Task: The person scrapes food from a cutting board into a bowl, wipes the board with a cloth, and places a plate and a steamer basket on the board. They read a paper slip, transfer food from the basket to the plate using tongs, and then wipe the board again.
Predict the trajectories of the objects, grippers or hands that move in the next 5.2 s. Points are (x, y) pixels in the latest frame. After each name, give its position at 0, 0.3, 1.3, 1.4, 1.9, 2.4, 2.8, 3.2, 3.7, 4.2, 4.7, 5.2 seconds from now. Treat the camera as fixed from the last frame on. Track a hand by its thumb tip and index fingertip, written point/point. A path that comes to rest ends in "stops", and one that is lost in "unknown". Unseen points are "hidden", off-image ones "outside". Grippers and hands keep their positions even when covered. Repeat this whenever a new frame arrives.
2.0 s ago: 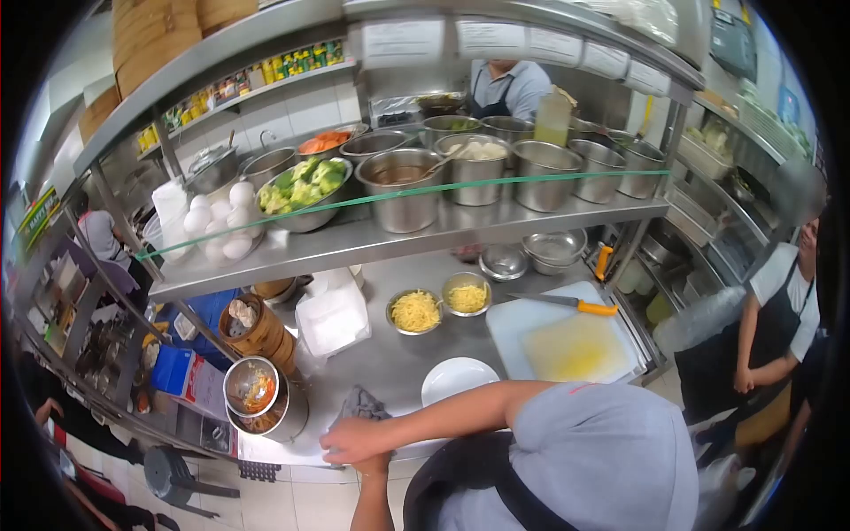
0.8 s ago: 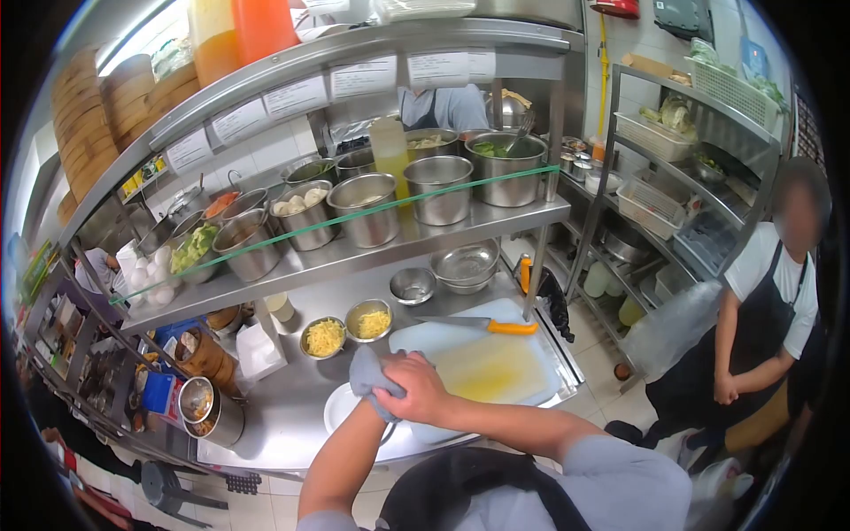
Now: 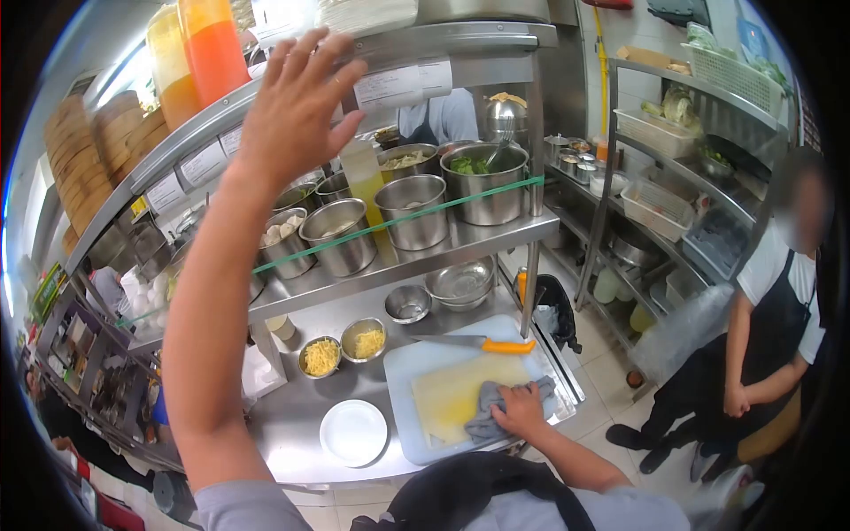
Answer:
white paper order slip: (389, 88) (389, 88) (395, 75) (396, 73) (393, 77) (402, 102) (401, 101) (403, 101) (404, 103) (406, 108) (405, 86) (405, 86)
left hand: (350, 107)/(356, 68) (361, 113)/(374, 56) (363, 78)/(364, 51) (362, 77)/(363, 52) (361, 76)/(364, 51) (342, 85)/(366, 58) (364, 84)/(362, 51) (364, 77)/(361, 50) (359, 70)/(356, 50) (366, 76)/(356, 51) (350, 77)/(352, 54) (418, 228)/(400, 198)
right hand: (494, 408)/(503, 393) (495, 405)/(503, 390) (494, 402)/(501, 391) (494, 401)/(500, 390) (403, 66)/(399, 87) (411, 96)/(410, 117) (413, 98)/(414, 122) (414, 100)/(414, 118) (415, 105)/(419, 127) (416, 105)/(418, 133) (432, 172)/(433, 169) (461, 397)/(473, 400)

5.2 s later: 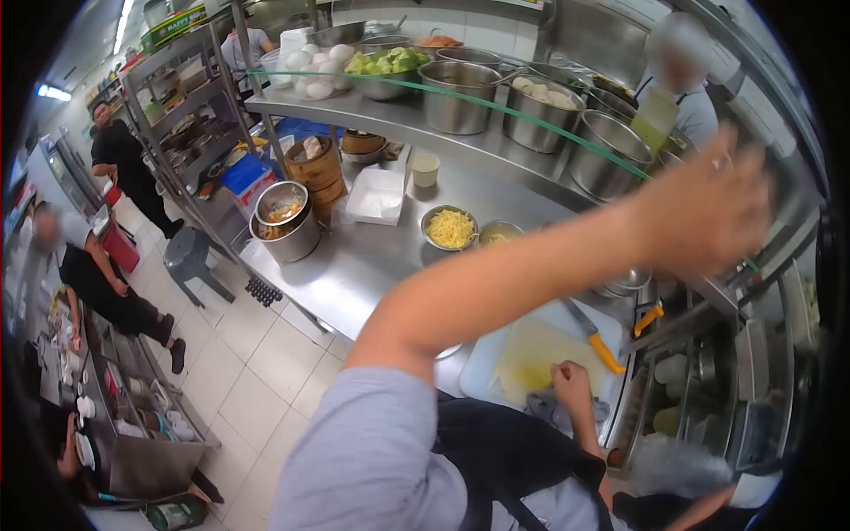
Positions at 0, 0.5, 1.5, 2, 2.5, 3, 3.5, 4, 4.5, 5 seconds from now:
white paper cup: (425, 169) (425, 169) (425, 169) (425, 169) (431, 196) (439, 237) (432, 309) stops
left hand: (739, 251)/(753, 221) (370, 162)/(369, 155) (366, 143)/(362, 138) (345, 293)/(343, 282) (339, 318)/(339, 295) (328, 299)/(334, 280) (418, 357)/(435, 352) (689, 165)/(729, 163) unknown
right hand: (553, 368)/(556, 377) (525, 372)/(531, 378) (510, 366)/(515, 371) (496, 339)/(500, 341) (426, 178)/(432, 173) (430, 261)/(437, 267) (591, 357)/(593, 353) (718, 268)/(715, 262) (719, 259)/(715, 256) (727, 271)/(738, 269)

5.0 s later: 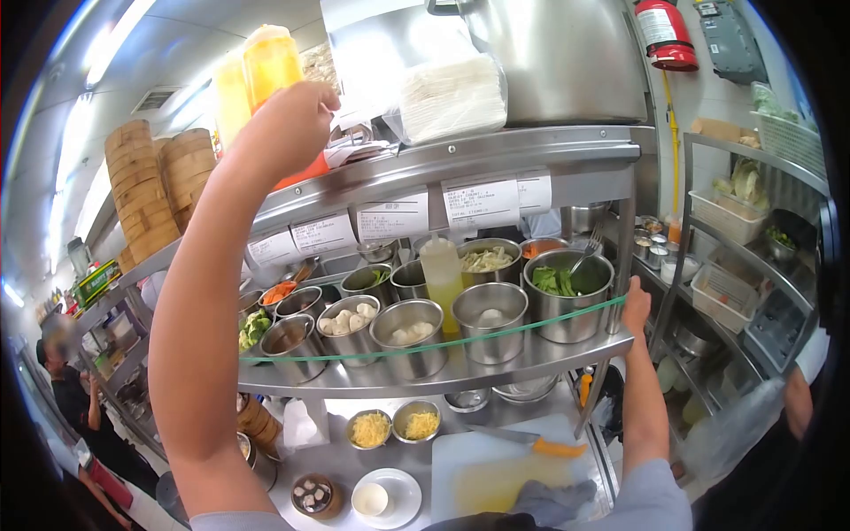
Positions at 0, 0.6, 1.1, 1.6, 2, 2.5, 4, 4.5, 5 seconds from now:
left hand: (321, 112)/(326, 105) (287, 282)/(293, 260) (438, 225)/(480, 195) (275, 258)/(267, 244) (322, 250)/(331, 242) (324, 260)/(334, 257) (195, 492)/(197, 486) outside outside
right hand: (621, 296)/(629, 285) (623, 301)/(622, 283) (619, 323)/(634, 305) (430, 252)/(426, 234) (397, 226)/(403, 227) (402, 236)/(401, 241) (569, 329)/(569, 313) (583, 330)/(582, 318) (635, 274)/(632, 271)

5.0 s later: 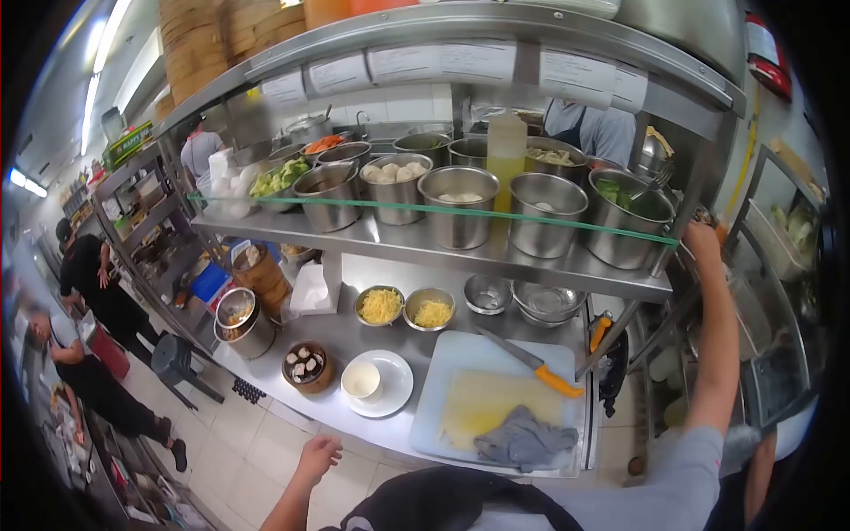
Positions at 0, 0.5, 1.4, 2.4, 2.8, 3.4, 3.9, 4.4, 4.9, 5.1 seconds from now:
metal tongs: hidden hidden (500, 397) (341, 398) (314, 361) (279, 347) (278, 345) (286, 353) (296, 358) (297, 361)
left hand: (336, 442)/(338, 443) (357, 446)/(359, 448) (408, 437)/(409, 390) (356, 417)/(364, 402) (279, 391)/(279, 372) (304, 394)/(308, 382) (304, 393)/(305, 384) (304, 393)/(307, 383) (303, 393)/(306, 382) (294, 391)/(297, 381)
right hand: (686, 238)/(684, 233) (677, 233)/(680, 223) (480, 412)/(484, 412) (362, 441)/(370, 434) (327, 381)/(337, 378) (296, 368)/(302, 367) (294, 373)/(298, 373) (298, 387)/(303, 385) (302, 394)/(309, 391) (302, 396)/(310, 393)

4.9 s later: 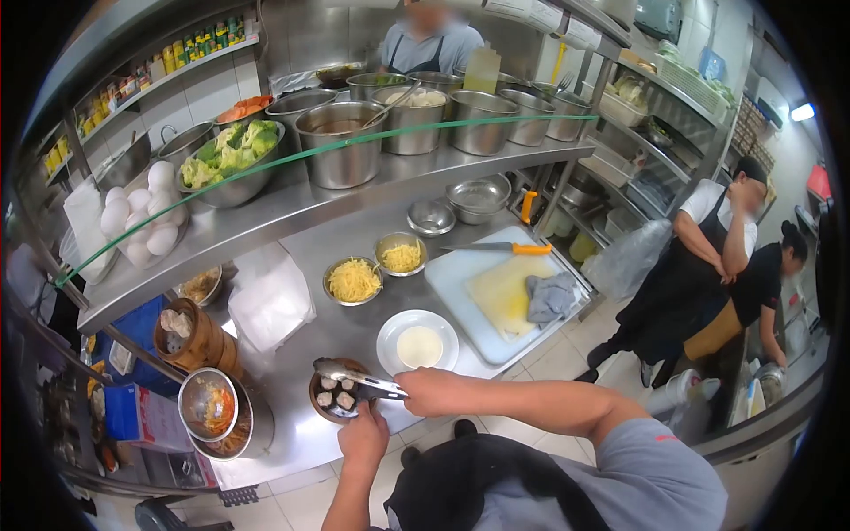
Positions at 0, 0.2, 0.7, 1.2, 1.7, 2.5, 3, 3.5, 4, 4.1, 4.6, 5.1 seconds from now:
metal tongs: (361, 380) (364, 382) (365, 375) (373, 378) (439, 365) (364, 378) (362, 380) (387, 347) (366, 374) (370, 371) (472, 306) (425, 369)
left hand: (378, 415)/(364, 405) (369, 423)/(356, 413) (340, 390)/(331, 369) (349, 381)/(340, 372) (372, 362)/(367, 349) (337, 407)/(341, 386) (337, 403)/(337, 389) (344, 398)/(346, 379) (342, 402)/(340, 379) (346, 400)/(344, 377) (418, 367)/(411, 338) (330, 410)/(307, 387)
right hand: (413, 401)/(409, 395) (413, 404)/(409, 396) (407, 398)/(407, 392) (411, 405)/(414, 399) (469, 396)/(474, 398) (412, 377)/(405, 374) (406, 384)/(405, 380) (427, 356)/(427, 351) (409, 381)/(407, 376) (416, 382)/(411, 377) (508, 339)/(500, 318) (460, 395)/(449, 379)

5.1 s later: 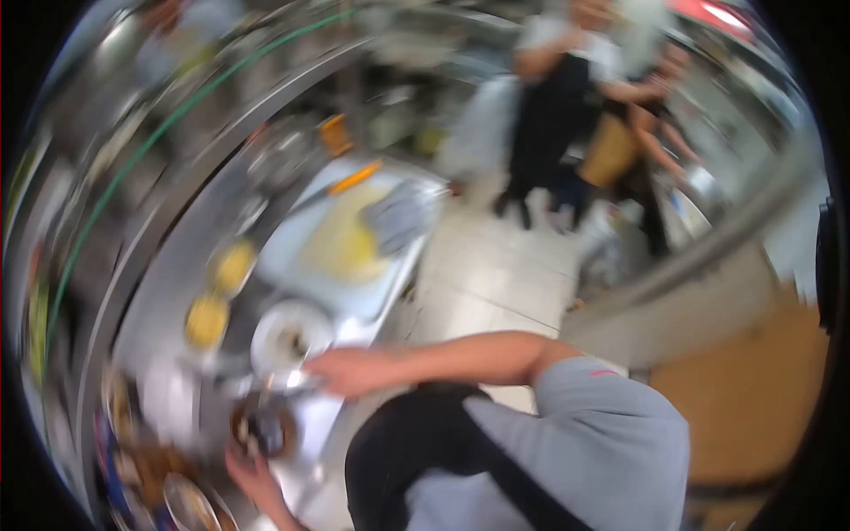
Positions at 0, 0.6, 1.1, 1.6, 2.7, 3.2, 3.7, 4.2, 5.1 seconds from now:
metal tongs: (283, 382) (249, 433) (245, 434) (247, 431) (248, 431) (242, 428) (249, 417) (245, 448) (285, 340)
seaweed-wrapped dumpling: hidden (248, 446) (244, 445) (238, 449) (243, 445) (236, 447) (245, 458) (239, 470) (270, 344)
left hand: (257, 453)/(229, 445) (255, 454)/(237, 445) (251, 452)/(237, 444) (244, 452)/(235, 447) (259, 449)/(243, 445) (240, 452)/(234, 450) (233, 467)/(232, 464) (242, 470)/(238, 466) (256, 414)/(231, 402)
right hand: (330, 388)/(312, 377) (284, 416)/(278, 414) (283, 426)/(279, 422) (287, 424)/(284, 420) (288, 419)/(282, 415) (283, 416)/(280, 412) (284, 407)/(285, 398) (288, 433)/(283, 429) (331, 345)/(333, 332)

